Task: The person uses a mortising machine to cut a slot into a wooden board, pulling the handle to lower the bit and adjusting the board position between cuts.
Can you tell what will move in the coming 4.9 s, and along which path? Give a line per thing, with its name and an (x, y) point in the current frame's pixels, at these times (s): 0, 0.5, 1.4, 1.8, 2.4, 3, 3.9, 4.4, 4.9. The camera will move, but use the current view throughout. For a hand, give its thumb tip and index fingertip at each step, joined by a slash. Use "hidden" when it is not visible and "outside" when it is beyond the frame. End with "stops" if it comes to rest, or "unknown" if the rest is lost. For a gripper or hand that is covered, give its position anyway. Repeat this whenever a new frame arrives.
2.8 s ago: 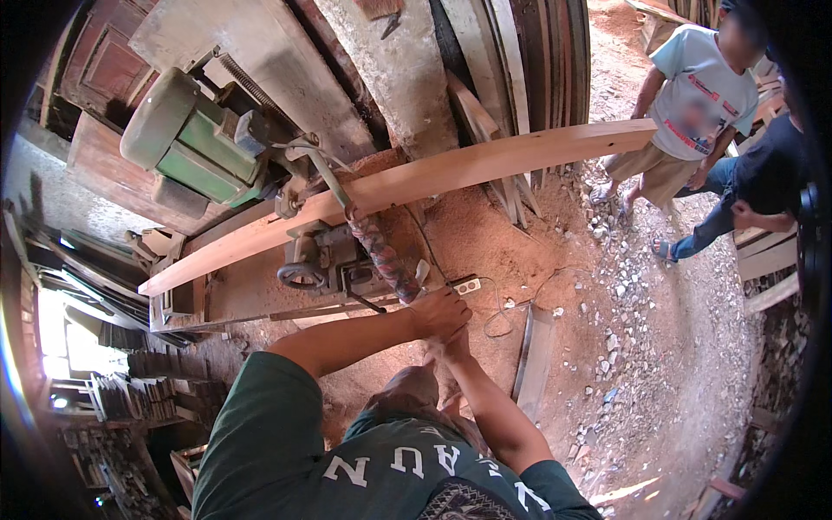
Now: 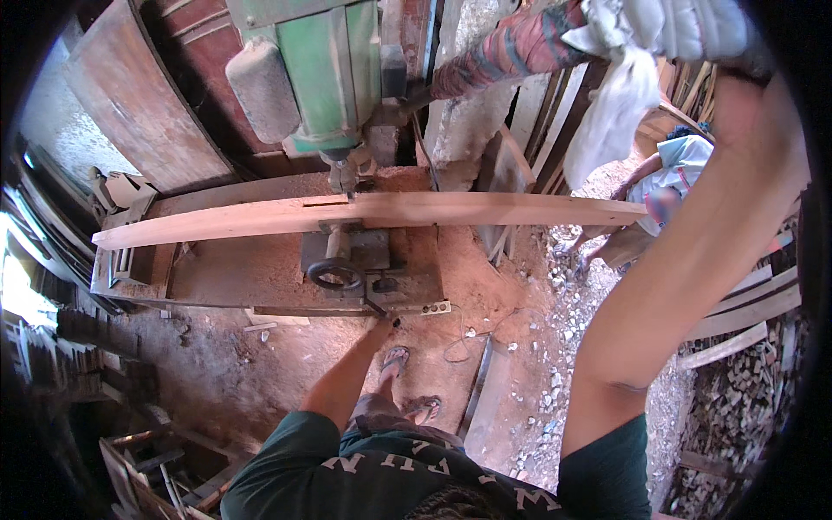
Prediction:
cloth-wrapped machine handle: (585, 36) (659, 296) (480, 270) (444, 272) (420, 256) (482, 289) hidden hidden (594, 25)
left hand: (395, 315)/(398, 320) (450, 177)/(450, 176) (585, 334)/(576, 304) (519, 347)/(511, 331) (476, 316)/(477, 310) (402, 344)/(393, 328) (399, 312)/(392, 316) (412, 316)/(414, 318) (421, 343)/(423, 343)

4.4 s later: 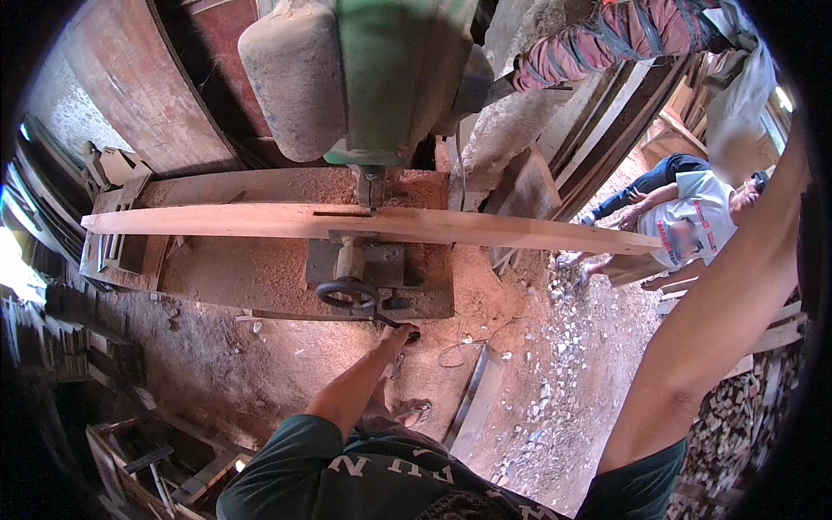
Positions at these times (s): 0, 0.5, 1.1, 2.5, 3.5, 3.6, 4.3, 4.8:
cloth-wrapped machine handle: hidden (714, 106) (763, 172) (715, 436) (540, 359) (522, 342) (438, 280) (426, 288)
left hand: (414, 326)/(415, 328) (421, 354)/(423, 353) (363, 427)/(360, 419) (748, 419)/(729, 357) (574, 427)/(564, 403) (557, 425)/(550, 405) (485, 378)/(482, 370) (471, 360)/(468, 354)

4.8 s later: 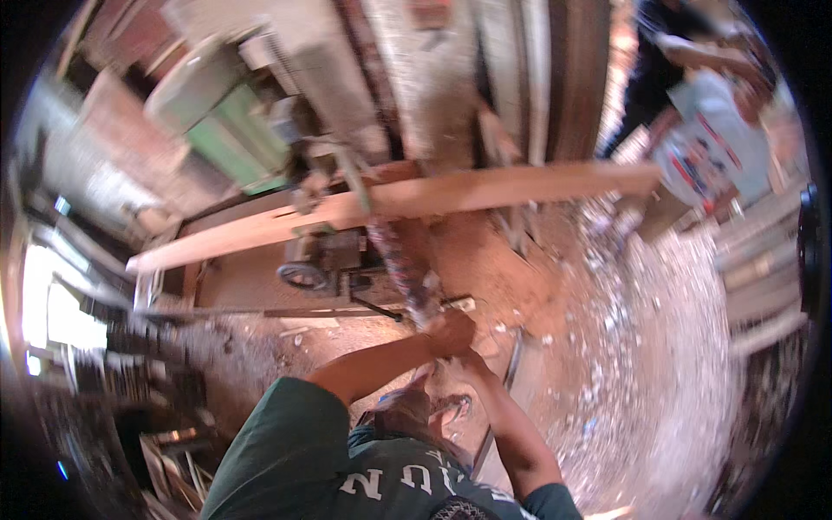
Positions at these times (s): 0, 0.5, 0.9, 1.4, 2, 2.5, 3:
cloth-wrapped machine handle: (406, 273) hidden hidden hidden (387, 438) (286, 295) (262, 50)
left hand: (465, 338)/(461, 333) (485, 358)/(489, 352) (473, 408)/(482, 404) (435, 400)/(449, 393) (411, 436)/(438, 433) (358, 197)/(353, 100) unknown
right hand: (438, 359)/(441, 351) (478, 481)/(480, 479) (364, 459)/(365, 462) (381, 477)/(381, 477) (508, 457)/(507, 455) (464, 479)/(462, 480) (502, 470)/(502, 468)

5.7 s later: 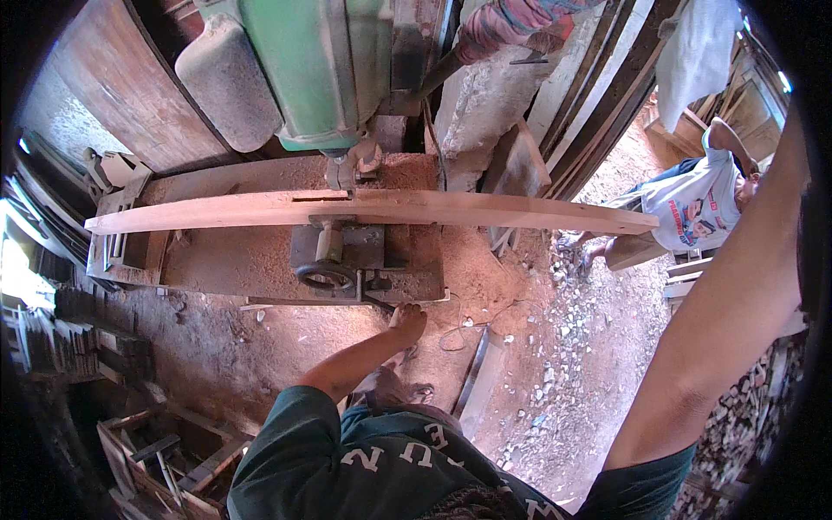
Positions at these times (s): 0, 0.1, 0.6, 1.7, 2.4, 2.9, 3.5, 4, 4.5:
cloth-wrapped machine handle: hidden hidden (745, 166) (411, 264) (448, 278) (418, 6) hidden hidden (465, 17)
metal crank lever with black knob: (382, 305) (381, 305) (382, 310) (383, 307) (383, 307) (383, 307) (391, 312) (336, 310) (342, 310)
left hand: (417, 324)/(417, 318) (417, 324)/(417, 318) (431, 332)/(434, 320) (485, 342)/(482, 333) (486, 352)/(495, 332) (406, 332)/(397, 315) (418, 315)/(419, 314) (341, 321)/(334, 322) (348, 328)/(346, 314)

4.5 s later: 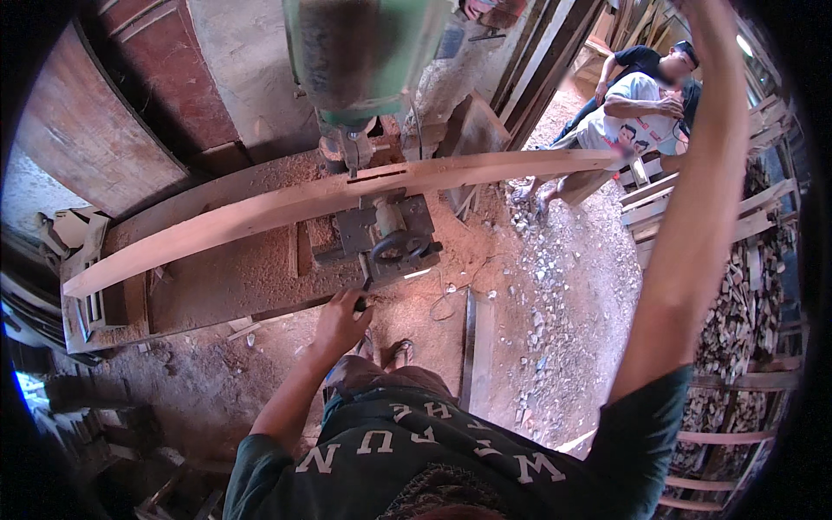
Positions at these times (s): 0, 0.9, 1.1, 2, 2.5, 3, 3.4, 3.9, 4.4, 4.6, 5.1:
cloth-wrapped machine handle: (497, 13) outside stops
long slotted wooden board: (380, 182) (380, 182) (386, 184) (379, 185) (386, 180) (370, 190) (349, 193) stops
left hand: (367, 310)/(360, 298) (337, 309)/(333, 289) (307, 329)/(306, 309) (293, 213)/(281, 182) (307, 212)/(287, 195) (290, 219)/(270, 204) (260, 226)/(243, 212) (255, 227)/(237, 215) (251, 224)/(232, 213) stops
right hand: outside (469, 286)/(485, 264) (442, 185)/(448, 152) (366, 250)/(405, 219) (410, 225)/(445, 216) (381, 235)/(423, 223) (385, 232)/(424, 224) (385, 233)/(421, 226) (388, 228)/(423, 227) (378, 238)/(409, 227) (388, 245)/(412, 227)

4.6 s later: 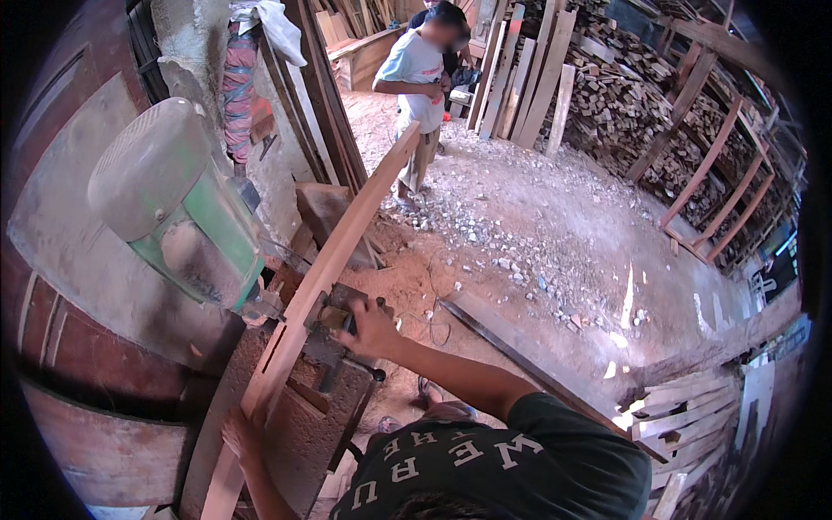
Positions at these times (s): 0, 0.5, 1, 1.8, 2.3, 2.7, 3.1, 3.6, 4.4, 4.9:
cloth-wrapped machine handle: (239, 71) (239, 71) (239, 71) (239, 71) (239, 71) (239, 71) (239, 71) (239, 71) (239, 71) (187, 89)
metal crank lever with black knob: (363, 367) (363, 367) (363, 367) (363, 367) (363, 367) hidden hidden hidden (344, 391) (348, 382)
black clamp handwheel: (356, 322) (358, 318) (349, 320) (345, 334) (351, 318) (343, 337) (342, 344) stops
left hand: (259, 410)/(240, 415) (261, 413)/(239, 414) (258, 413)/(238, 414) (260, 411)/(236, 410) (329, 395)/(316, 383) (344, 346)/(334, 341) (341, 350)/(333, 345) (342, 352)/(333, 352) (364, 388)/(360, 392) (363, 390)/(361, 393)
right hand: (340, 336)/(350, 310) (349, 334)/(350, 308) (346, 345)/(341, 325) (341, 345)/(334, 340) (344, 331)/(337, 312) (342, 335)/(339, 334) (336, 336)/(336, 339) (329, 346)/(333, 346) outside outside

